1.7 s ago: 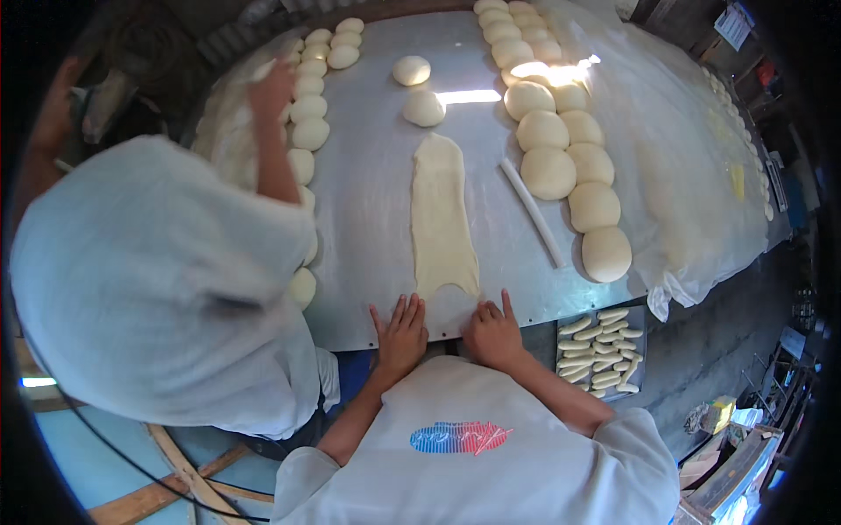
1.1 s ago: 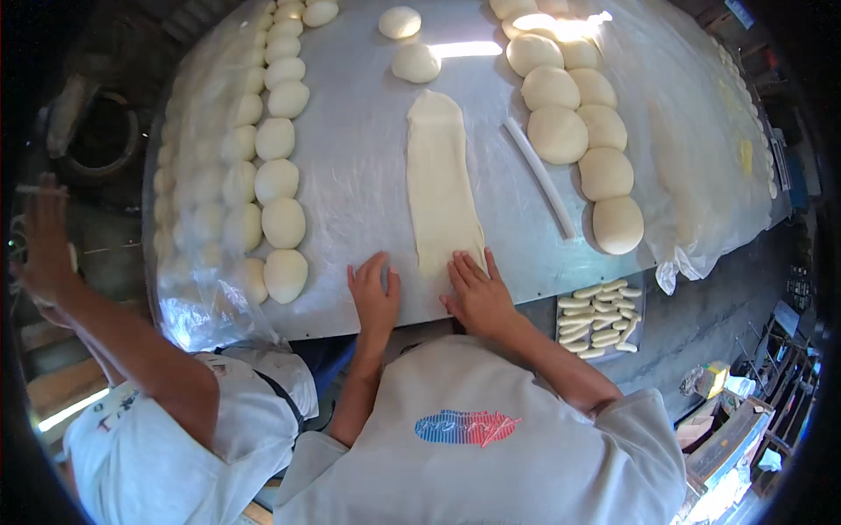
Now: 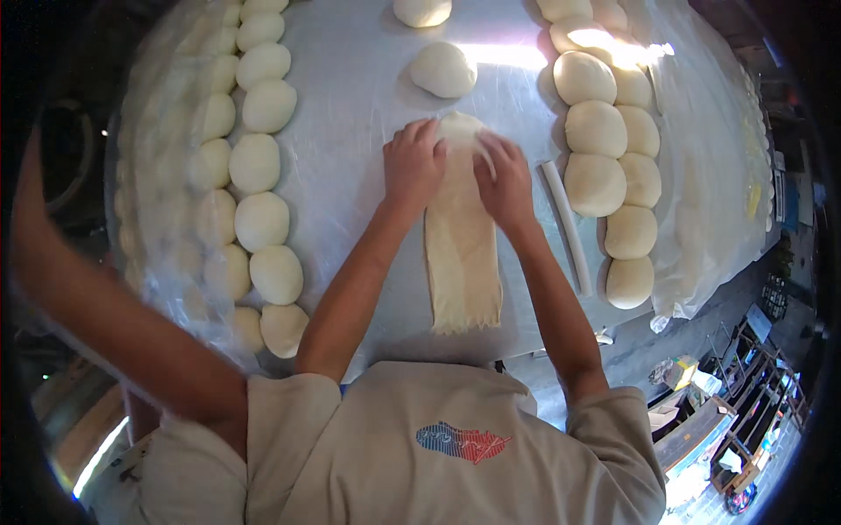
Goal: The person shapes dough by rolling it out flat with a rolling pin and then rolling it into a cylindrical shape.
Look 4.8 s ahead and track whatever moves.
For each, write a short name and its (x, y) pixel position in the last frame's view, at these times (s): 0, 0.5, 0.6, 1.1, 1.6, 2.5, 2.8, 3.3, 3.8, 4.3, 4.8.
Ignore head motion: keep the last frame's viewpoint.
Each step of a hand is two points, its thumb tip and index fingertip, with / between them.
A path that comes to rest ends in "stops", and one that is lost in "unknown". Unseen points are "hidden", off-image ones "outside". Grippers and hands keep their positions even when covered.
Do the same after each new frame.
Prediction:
pale dough piece: (461, 226) (463, 230) (454, 233) (455, 236) (453, 234) (459, 238) (455, 234) (453, 240) (451, 253) (451, 278) (454, 307)
left hand: (443, 142)/(438, 122) (444, 152)/(455, 142) (435, 146)/(445, 134) (432, 165)/(443, 149) (438, 134)/(439, 124) (466, 246)/(444, 198) (453, 254)/(429, 215) (455, 277)/(432, 238) (450, 284)/(417, 247) (451, 318)/(423, 282) (456, 346)/(432, 307)
right hand: (474, 162)/(476, 138) (490, 152)/(489, 144) (476, 144)/(476, 138) (487, 166)/(478, 152) (478, 141)/(474, 128) (480, 225)/(493, 187) (471, 242)/(490, 202) (473, 259)/(488, 221) (476, 278)/(494, 241) (479, 309)/(495, 270) (480, 326)/(495, 283)

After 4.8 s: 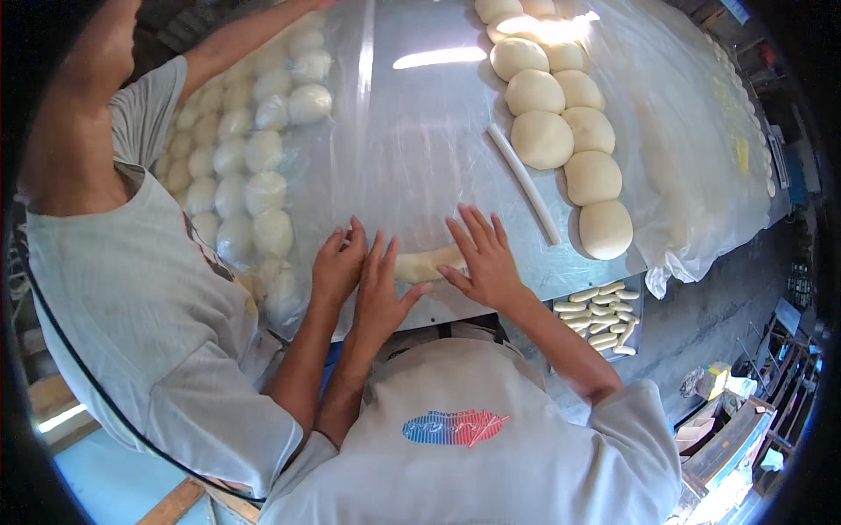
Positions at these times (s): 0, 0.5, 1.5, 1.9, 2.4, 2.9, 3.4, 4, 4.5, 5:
pale dough piece: (427, 265) (432, 282) (422, 208) (415, 212) (425, 223) (413, 199) (420, 228) (418, 208) (414, 241) (436, 231)
left hand: (423, 290)/(400, 254) (417, 294)/(418, 263) (426, 189)/(405, 165) (395, 219)/(371, 189) (437, 244)/(412, 210) (400, 186)/(381, 163) (398, 263)/(367, 234) (382, 194)/(352, 171) (366, 235)/(344, 208) (314, 239)/(324, 223)
right hand: (447, 274)/(454, 229) (458, 293)/(447, 261) (422, 208)/(426, 179) (435, 226)/(441, 187) (422, 234)/(418, 204) (419, 182)/(424, 152) (441, 255)/(446, 214) (437, 185)/(453, 152) (444, 228)/(461, 190) (369, 261)/(375, 256)

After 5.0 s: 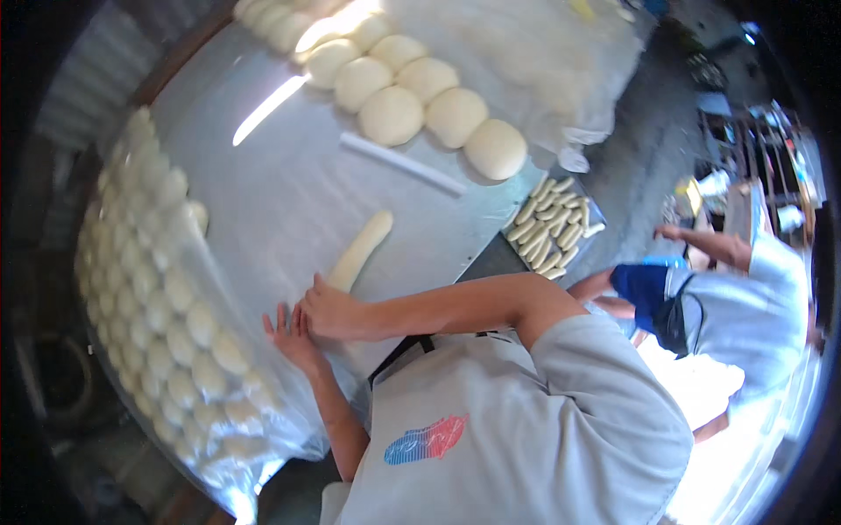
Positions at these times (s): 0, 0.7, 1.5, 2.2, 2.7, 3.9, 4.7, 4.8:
pale dough piece: (356, 256) (620, 179) hidden hidden hidden hidden hidden hidden
pale dough piece: (390, 115) (390, 115) (390, 115) (390, 115) (390, 115) (389, 115) (387, 85) (366, 65)
left hand: (265, 335)/(265, 315) (349, 228)/(321, 224) (368, 230)/(342, 222) (396, 211)/(372, 199) (401, 220)/(381, 206) (414, 225)/(386, 212) (372, 243)/(361, 227) (346, 244)/(338, 232)
right hand: (320, 321)/(323, 313) (626, 173)/(624, 157) (541, 250)/(541, 253) (557, 378)/(557, 385) (562, 399)/(566, 402) (365, 157)/(367, 124) (389, 73)/(372, 67) (377, 46)/(355, 41)

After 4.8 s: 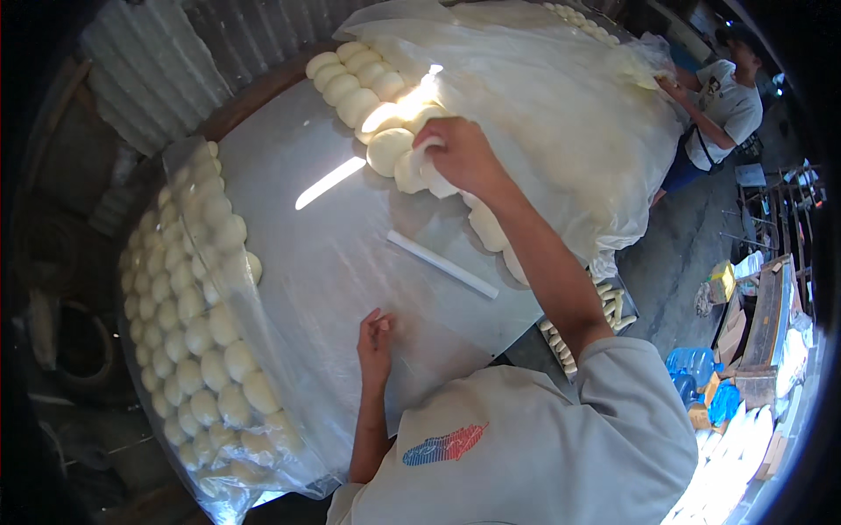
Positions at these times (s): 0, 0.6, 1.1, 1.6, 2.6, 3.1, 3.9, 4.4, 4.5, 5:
pale dough piece: (426, 167) (340, 267) (343, 272) (342, 272) (339, 253) (334, 252) (354, 276) (354, 276) (354, 278) (346, 273)
white rolling pin: (443, 264) (443, 264) (436, 263) (353, 272) (310, 214) (343, 258) (415, 361) (455, 250) stops
left hand: (387, 324)/(381, 311) (363, 342)/(361, 332) (354, 329)/(356, 321) (324, 293)/(305, 283) (291, 210)/(271, 203) (317, 241)/(285, 236) (414, 388)/(377, 374) (314, 264)/(292, 257) (298, 240)/(278, 234) (296, 235)/(296, 235)
right hand: (437, 154)/(417, 145) (365, 327)/(351, 309) (462, 285)/(463, 270) (366, 269)/(354, 238) (325, 206)/(310, 183) (336, 226)/(329, 197) (442, 353)/(431, 322) (462, 270)/(455, 251) (402, 265)/(388, 246) (326, 215)/(327, 212)

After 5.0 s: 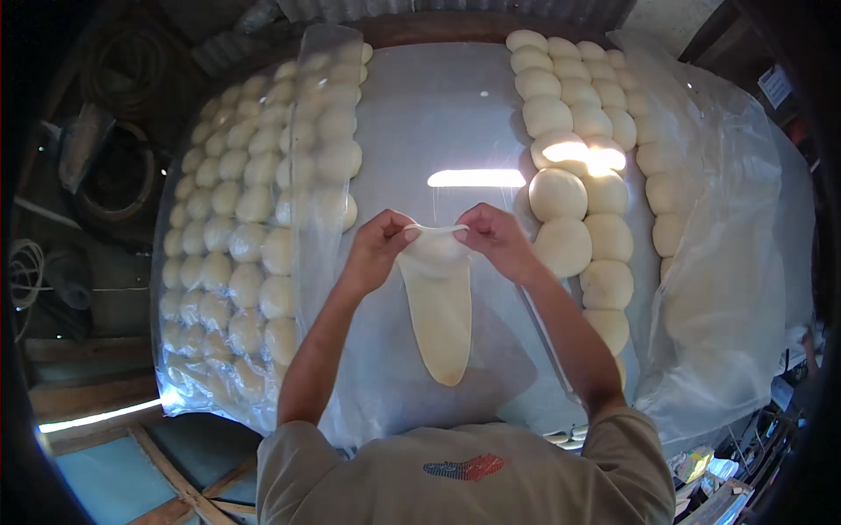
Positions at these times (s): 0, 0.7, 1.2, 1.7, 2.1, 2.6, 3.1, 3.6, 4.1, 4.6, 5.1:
pale dough piece: (438, 295) (441, 209) (449, 273) (450, 275) (455, 274) (456, 276) (450, 280) (450, 285) (449, 289) stops
left hand: (414, 232)/(412, 230) (394, 228)/(396, 223) (424, 382)/(429, 359) (417, 408)/(417, 387) (417, 411)/(417, 392) (418, 413)/(418, 396) (433, 199)/(427, 185) (427, 216)/(437, 205) (422, 233)/(436, 217) (420, 248)/(425, 236) (445, 274)/(430, 243)
right hand: (458, 232)/(459, 227) (509, 204)/(503, 186) (471, 387)/(474, 366) (440, 387)/(443, 364) (450, 393)/(458, 370) (424, 393)/(436, 365) (450, 212)/(452, 196) (462, 212)/(462, 202) (469, 230)/(463, 220) (473, 249)/(464, 231) (453, 282)/(461, 250)

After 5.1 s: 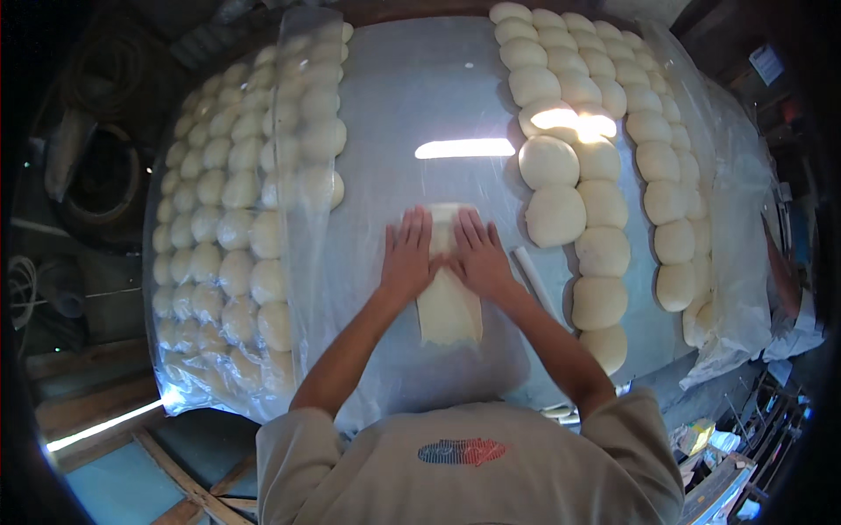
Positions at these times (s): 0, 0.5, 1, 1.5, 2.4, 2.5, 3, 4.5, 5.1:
pale dough piece: (447, 265) (446, 273) (450, 283) (450, 298) (453, 344) (453, 349) (449, 312) (440, 277) (440, 323)
left hand: (440, 245)/(423, 214) (449, 290)/(425, 248) (443, 303)/(419, 267) (433, 320)/(408, 286) (434, 366)/(433, 329) (425, 355)/(438, 328) (475, 368)/(465, 325) (434, 236)/(413, 201) (389, 337)/(386, 311)
right hand: (449, 253)/(456, 220) (461, 281)/(467, 249) (461, 302)/(476, 267) (469, 315)/(484, 283) (478, 365)/(480, 330) (484, 352)/(472, 325) (444, 348)/(456, 312) (451, 248)/(468, 216) (483, 343)/(483, 315)

